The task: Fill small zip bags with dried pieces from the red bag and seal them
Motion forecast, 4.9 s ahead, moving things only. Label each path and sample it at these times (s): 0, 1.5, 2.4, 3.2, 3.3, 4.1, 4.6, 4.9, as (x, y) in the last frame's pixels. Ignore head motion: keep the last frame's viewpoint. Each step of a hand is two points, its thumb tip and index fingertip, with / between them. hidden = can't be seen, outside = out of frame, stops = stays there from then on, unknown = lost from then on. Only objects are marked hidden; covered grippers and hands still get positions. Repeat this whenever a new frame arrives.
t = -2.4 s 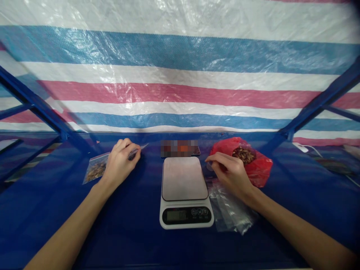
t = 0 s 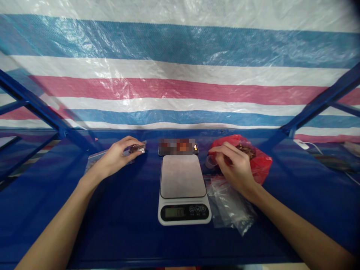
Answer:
small clear zip bag of dried pieces: (137, 149) (166, 130) (180, 129) (185, 128) (183, 129) (179, 128) stops
left hand: (145, 151)/(145, 147) (183, 129)/(171, 137) (183, 126)/(183, 133) (183, 122)/(178, 129) (182, 122)/(177, 130) (174, 117)/(169, 124) (181, 122)/(176, 129) (181, 123)/(176, 129)
right hand: (219, 152)/(210, 153) (192, 118)/(194, 135) (176, 116)/(186, 126) (184, 120)/(184, 124) (186, 121)/(184, 125) (183, 123)/(186, 125) (186, 124)/(183, 116) (183, 124)/(182, 116)

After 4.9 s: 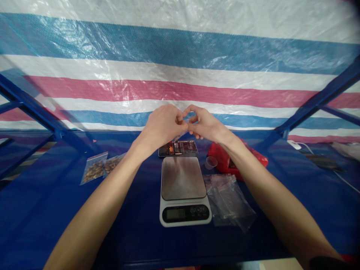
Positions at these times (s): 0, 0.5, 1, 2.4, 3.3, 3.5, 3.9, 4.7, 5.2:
small clear zip bag of dried pieces: (179, 133) (181, 128) (176, 111) (253, 147) (248, 145) (247, 145) (250, 146) (253, 146) (258, 142)
left hand: (182, 125)/(178, 132) (177, 121)/(171, 127) (175, 98)/(165, 116) (143, 150)/(140, 158) stops
right hand: (184, 127)/(182, 119) (183, 118)/(185, 108) (177, 107)/(175, 115) (255, 141)/(259, 141) (244, 136)/(253, 143) (246, 135)/(249, 139) (249, 136)/(253, 142) (252, 137)/(254, 140) (260, 133)/(262, 135)

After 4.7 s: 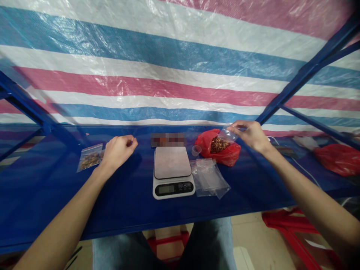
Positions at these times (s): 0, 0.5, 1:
small clear zip bag of dried pieces: (228, 135) (232, 131) (227, 151)
right hand: (226, 127)/(230, 131) (232, 124)/(234, 126) (231, 146)/(221, 145)

